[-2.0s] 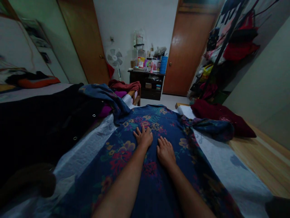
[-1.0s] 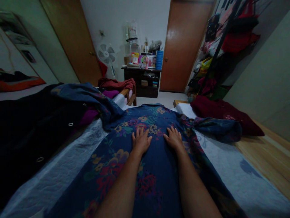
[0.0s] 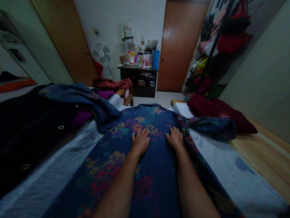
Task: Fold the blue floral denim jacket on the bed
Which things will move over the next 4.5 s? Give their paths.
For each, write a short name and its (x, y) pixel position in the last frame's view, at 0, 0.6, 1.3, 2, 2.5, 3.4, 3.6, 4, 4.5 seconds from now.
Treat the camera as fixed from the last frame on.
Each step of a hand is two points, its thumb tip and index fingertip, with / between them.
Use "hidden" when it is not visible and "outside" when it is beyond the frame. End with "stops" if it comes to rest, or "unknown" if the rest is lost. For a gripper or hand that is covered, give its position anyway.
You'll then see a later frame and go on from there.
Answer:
right hand: (166, 134)/(170, 128) (152, 137)/(149, 131) (151, 137)/(149, 131) (151, 137)/(149, 130) (152, 135)/(153, 129) (153, 134)/(150, 126) (152, 128)/(154, 122) (163, 122)/(167, 118) (153, 118)/(155, 114)

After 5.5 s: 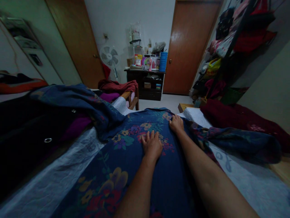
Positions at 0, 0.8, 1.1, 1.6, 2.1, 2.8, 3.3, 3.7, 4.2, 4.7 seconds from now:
left hand: (159, 140)/(158, 133) (159, 140)/(158, 132) (159, 140)/(158, 132) (158, 140)/(158, 133) (158, 137)/(157, 129) (153, 123)/(151, 118) (149, 119)/(144, 114) (155, 122)/(157, 118) (162, 121)/(159, 117) (161, 119)/(159, 116)
right hand: (169, 120)/(171, 116) (161, 118)/(167, 113) (162, 124)/(165, 119) (163, 140)/(163, 133) stops

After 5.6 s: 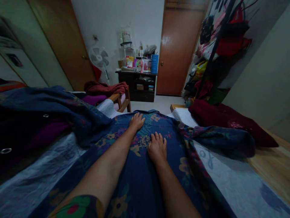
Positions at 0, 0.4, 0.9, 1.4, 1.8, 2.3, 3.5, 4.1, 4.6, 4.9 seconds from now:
left hand: (144, 118)/(142, 115) (137, 119)/(137, 118) (137, 119)/(136, 116) (143, 122)/(143, 120) (145, 121)/(139, 115) (138, 121)/(137, 118) (135, 128)/(132, 122) (123, 138)/(122, 130) (115, 140)/(111, 133) (135, 144)/(135, 136)

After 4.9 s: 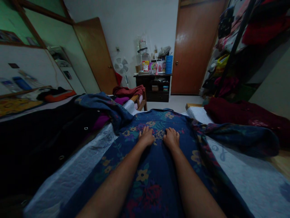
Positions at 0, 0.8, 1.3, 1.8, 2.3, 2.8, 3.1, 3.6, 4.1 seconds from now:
left hand: (152, 136)/(152, 130) (158, 136)/(158, 130) stops
right hand: (166, 135)/(165, 130) (168, 134)/(169, 129) (169, 134)/(167, 127) (162, 132)/(163, 127) (162, 125)/(165, 121) (171, 123)/(175, 120) (172, 121)/(176, 118) (167, 118)/(171, 115) (169, 117)/(175, 115)

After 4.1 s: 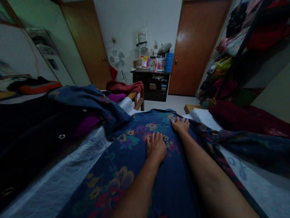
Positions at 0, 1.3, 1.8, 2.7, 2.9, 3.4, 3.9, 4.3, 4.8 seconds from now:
right hand: (172, 119)/(178, 118) (177, 127)/(182, 125) (178, 138)/(182, 133) (186, 160)/(191, 150) (188, 170)/(192, 157) (192, 178)/(193, 164) (197, 198)/(197, 178) outside/(177, 203) outside/(189, 198)

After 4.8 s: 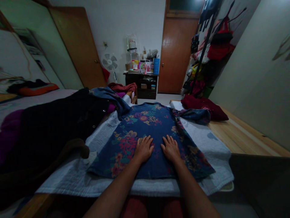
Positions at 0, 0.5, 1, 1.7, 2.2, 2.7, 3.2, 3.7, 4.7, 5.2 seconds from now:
left hand: (153, 146)/(154, 139) (151, 146)/(153, 140) (150, 145)/(152, 140) (152, 155)/(154, 146) (162, 174)/(164, 159) (164, 181)/(164, 160) (164, 173)/(164, 160) (164, 179)/(164, 159) (168, 177)/(167, 173) (167, 176)/(169, 174)
right hand: (162, 145)/(163, 138) (166, 145)/(166, 139) (158, 150)/(158, 142) (169, 157)/(169, 148) (164, 170)/(163, 155) (171, 170)/(171, 156) (164, 172)/(166, 156) (172, 173)/(171, 157) (179, 174)/(176, 173) (184, 181)/(177, 175)

